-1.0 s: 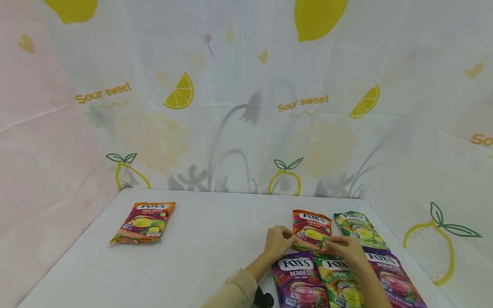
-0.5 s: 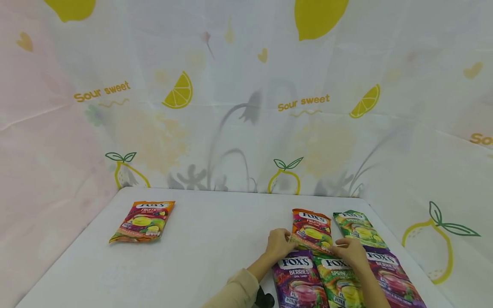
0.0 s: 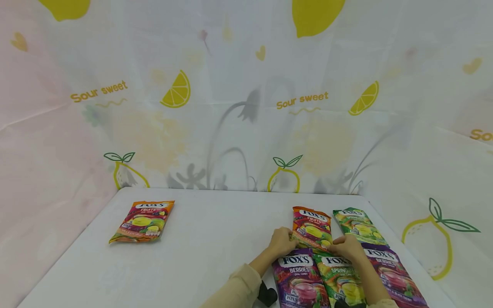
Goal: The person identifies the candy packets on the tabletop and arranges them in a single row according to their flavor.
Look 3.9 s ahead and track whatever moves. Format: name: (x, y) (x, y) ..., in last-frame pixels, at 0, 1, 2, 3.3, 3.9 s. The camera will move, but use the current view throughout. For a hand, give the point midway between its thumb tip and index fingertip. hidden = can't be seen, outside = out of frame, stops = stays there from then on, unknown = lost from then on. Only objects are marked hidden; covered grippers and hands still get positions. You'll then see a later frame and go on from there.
orange Fox's Fruits candy packet: (312, 228) (304, 222) (289, 221) (267, 217) (256, 216)
left hand: (292, 240) (283, 235) (269, 234) (247, 229) (236, 228)
right hand: (328, 246) (318, 231) (302, 229) (278, 225) (266, 224)

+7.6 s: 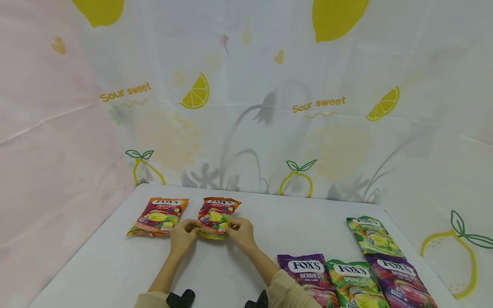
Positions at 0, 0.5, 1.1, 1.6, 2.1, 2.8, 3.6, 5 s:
orange Fox's Fruits candy packet: (216, 217) (211, 217) (205, 219) (197, 219) (189, 218) stops
orange Fox's Fruits candy packet: (159, 217) (159, 217) (159, 217) (156, 215) (149, 214) (145, 215) stops
left hand: (192, 227) (186, 227) (179, 229) (171, 229) (161, 230) (157, 228) (158, 230) (157, 237)
right hand: (222, 226) (215, 226) (210, 228) (203, 228) (195, 226) (191, 234) (194, 230) (191, 238)

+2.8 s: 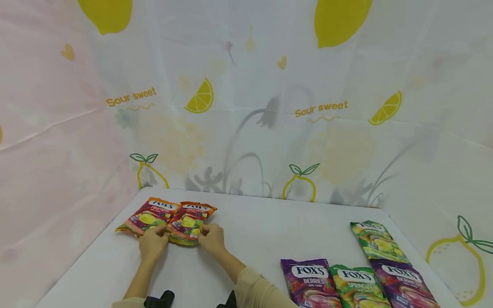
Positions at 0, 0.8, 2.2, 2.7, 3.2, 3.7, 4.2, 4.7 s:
left hand: (160, 231) (162, 233) (160, 240) (160, 240) (176, 230) (194, 229) (202, 230) (211, 233)
right hand: (195, 237) (197, 233) (194, 241) (200, 242) (208, 238) (217, 238) (222, 237) (234, 239)

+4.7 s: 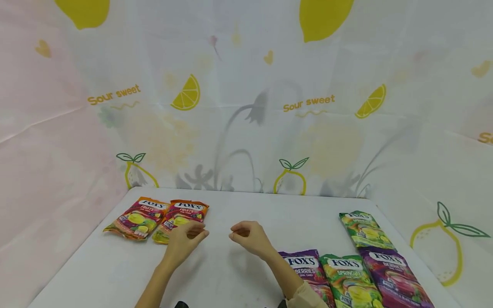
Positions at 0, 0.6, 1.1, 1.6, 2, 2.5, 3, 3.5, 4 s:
left hand: (203, 231) (213, 237) (223, 243) (238, 253) (245, 257) (250, 260) (256, 265) (264, 275) (269, 283)
right hand: (226, 235) (237, 240) (247, 245) (255, 248) (263, 251) (269, 255) (278, 261) (287, 265) (298, 272)

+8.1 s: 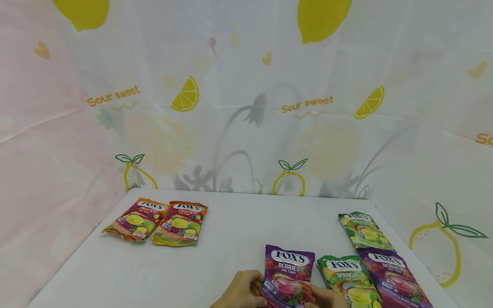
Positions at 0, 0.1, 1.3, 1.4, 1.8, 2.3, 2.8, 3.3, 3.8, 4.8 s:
purple Fox's Berries candy packet: (288, 277) (287, 276) (269, 255) (268, 252) (263, 247) (257, 239) (249, 234) (241, 230) (237, 227) (230, 225)
left hand: (263, 298) (262, 297) (248, 271) (247, 269) (242, 261) (235, 252) (229, 246) (221, 241) (217, 237) (209, 232)

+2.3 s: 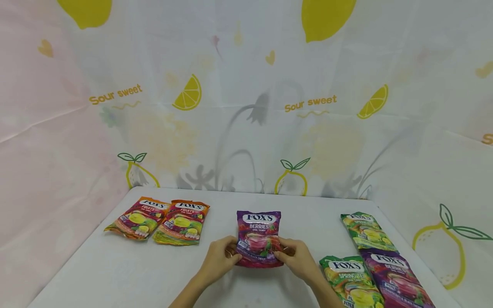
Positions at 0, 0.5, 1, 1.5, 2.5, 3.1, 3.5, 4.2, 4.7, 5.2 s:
purple Fox's Berries candy packet: (259, 239) (251, 233) (243, 229) (239, 227) (232, 224) (229, 222) (228, 223) stops
left hand: (237, 252) (230, 245) (223, 240) (219, 236) (211, 231) (208, 229) (206, 228) (204, 229) (204, 232) (202, 239)
right hand: (271, 247) (262, 241) (253, 236) (249, 233) (241, 229) (238, 226) (236, 226) (234, 226) (237, 234) (238, 236)

